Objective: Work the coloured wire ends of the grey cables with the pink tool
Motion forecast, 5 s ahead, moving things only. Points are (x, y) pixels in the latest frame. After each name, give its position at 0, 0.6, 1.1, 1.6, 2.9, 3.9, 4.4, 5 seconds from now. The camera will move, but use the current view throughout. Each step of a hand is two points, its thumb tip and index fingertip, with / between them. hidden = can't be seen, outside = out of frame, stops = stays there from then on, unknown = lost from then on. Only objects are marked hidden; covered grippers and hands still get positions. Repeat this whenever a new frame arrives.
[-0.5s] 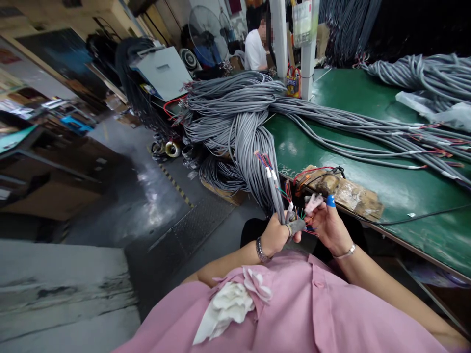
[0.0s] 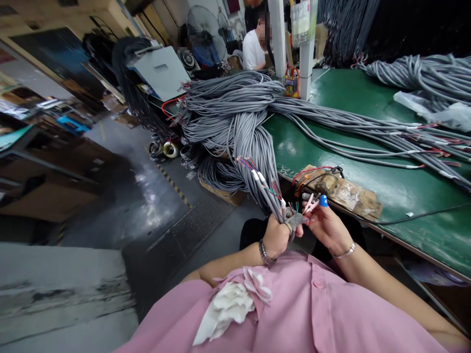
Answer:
right hand: (320, 198)/(310, 202) (325, 197)/(310, 202) (322, 197)/(308, 201) (321, 204)/(307, 213) (299, 222)/(301, 226) (320, 198)/(311, 203) (325, 198)/(310, 206) (320, 197)/(311, 201)

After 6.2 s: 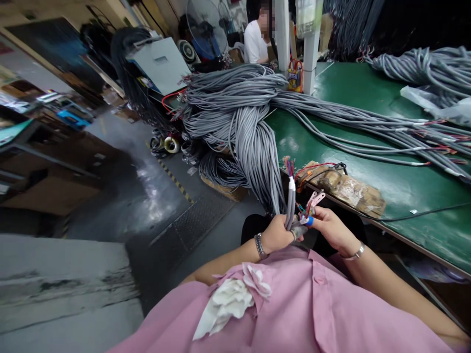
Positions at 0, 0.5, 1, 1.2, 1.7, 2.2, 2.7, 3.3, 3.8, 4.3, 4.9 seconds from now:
bunch of grey cables with coloured wire ends: (289, 215) (278, 213) (273, 209) (274, 210) (281, 208) (282, 209) (281, 209) (278, 213) (280, 214) (253, 219) (280, 224)
left hand: (309, 231)/(303, 236) (302, 220)/(300, 232) (293, 213)/(298, 222) (294, 213)/(296, 222) (305, 212)/(304, 223) (304, 214)/(303, 226) (304, 209)/(303, 222) (300, 215)/(300, 225) (299, 225)/(298, 219) (274, 221)/(280, 221) (300, 240)/(294, 237)
right hand: (305, 219)/(303, 220) (302, 218)/(303, 220) (302, 215)/(302, 215) (301, 214)/(303, 214) (322, 195)/(311, 199) (330, 192)/(314, 199) (322, 195)/(314, 200) (330, 196)/(317, 200) (326, 217)/(323, 215) unknown

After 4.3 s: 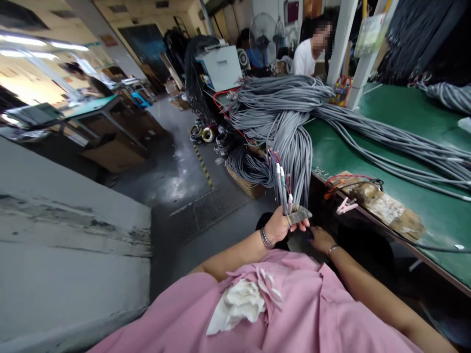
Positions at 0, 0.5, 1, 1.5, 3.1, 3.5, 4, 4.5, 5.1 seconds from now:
bunch of grey cables with coloured wire ends: (286, 207) (309, 219) (264, 230) (288, 230) (290, 202) (303, 212) (309, 214) stops
left hand: (306, 213)/(309, 217) (326, 238)/(319, 235) (293, 232)/(298, 228) (312, 229)/(309, 222) (314, 202)/(318, 208) (327, 226)/(321, 232) (329, 226)/(322, 233) (330, 223)/(325, 234) (330, 218)/(327, 231)

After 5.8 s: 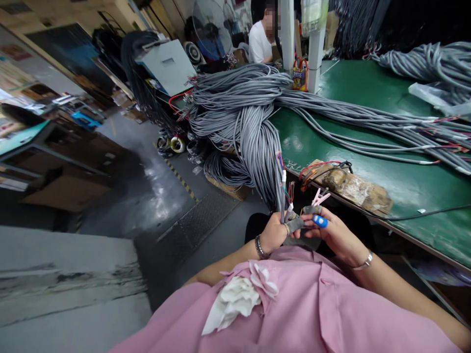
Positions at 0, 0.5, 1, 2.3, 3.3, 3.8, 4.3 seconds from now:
bunch of grey cables with coloured wire ends: (283, 214) (286, 216) (286, 216) (293, 204) (293, 207) (288, 208) (288, 207)
left hand: (303, 219)/(301, 233) (306, 226)/(300, 240) (305, 226)/(300, 239) (314, 212)/(308, 224) (313, 210)/(310, 226) (309, 212)/(308, 225) (310, 209)/(309, 220)
right hand: (311, 220)/(308, 215) (307, 220)/(310, 214) (306, 221)/(311, 215) (334, 188)/(314, 197) (332, 191)/(316, 199) (329, 193)/(317, 198) (329, 193)/(319, 195)

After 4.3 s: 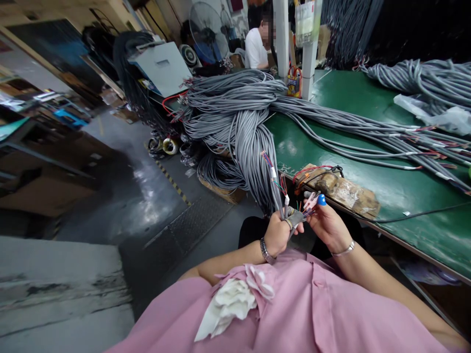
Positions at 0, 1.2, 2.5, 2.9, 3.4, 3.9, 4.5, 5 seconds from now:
bunch of grey cables with coloured wire ends: (281, 210) (282, 212) (281, 213) (281, 213) (280, 212) (277, 220) (286, 222) (277, 216)
left hand: (302, 212)/(302, 223) (301, 214)/(301, 224) (299, 215)/(298, 224) (299, 215)/(299, 225) (300, 214)/(299, 224) (297, 223)/(294, 232) (300, 234)/(296, 237) (298, 223)/(297, 235)
right hand: (321, 196)/(311, 198) (322, 195)/(310, 199) (318, 198)/(310, 197) (318, 198)/(312, 198) (318, 198)/(312, 199) (320, 200)/(307, 205) (296, 226)/(297, 224) (299, 219)/(299, 222)

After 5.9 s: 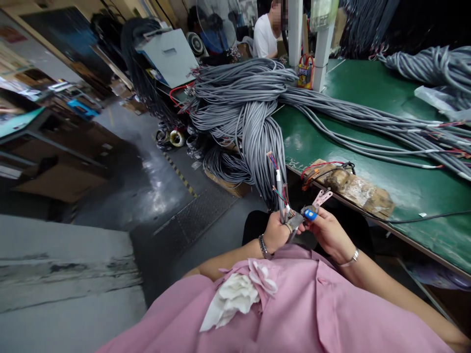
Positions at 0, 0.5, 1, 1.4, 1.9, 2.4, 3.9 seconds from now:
bunch of grey cables with coloured wire ends: (283, 212) (281, 209) (291, 206) (288, 210) (293, 204) (291, 210) (281, 208)
left hand: (305, 218)/(303, 228) (301, 214)/(301, 221) (314, 212)/(312, 221) (311, 217)/(307, 226) (316, 215)/(313, 220) (315, 222)/(308, 232) (301, 211)/(301, 215)
right hand: (307, 213)/(307, 217) (325, 204)/(317, 208) (333, 190)/(321, 195) (333, 192)/(319, 200) (333, 191)/(317, 196) (329, 202)/(318, 213) (309, 218)/(312, 222)

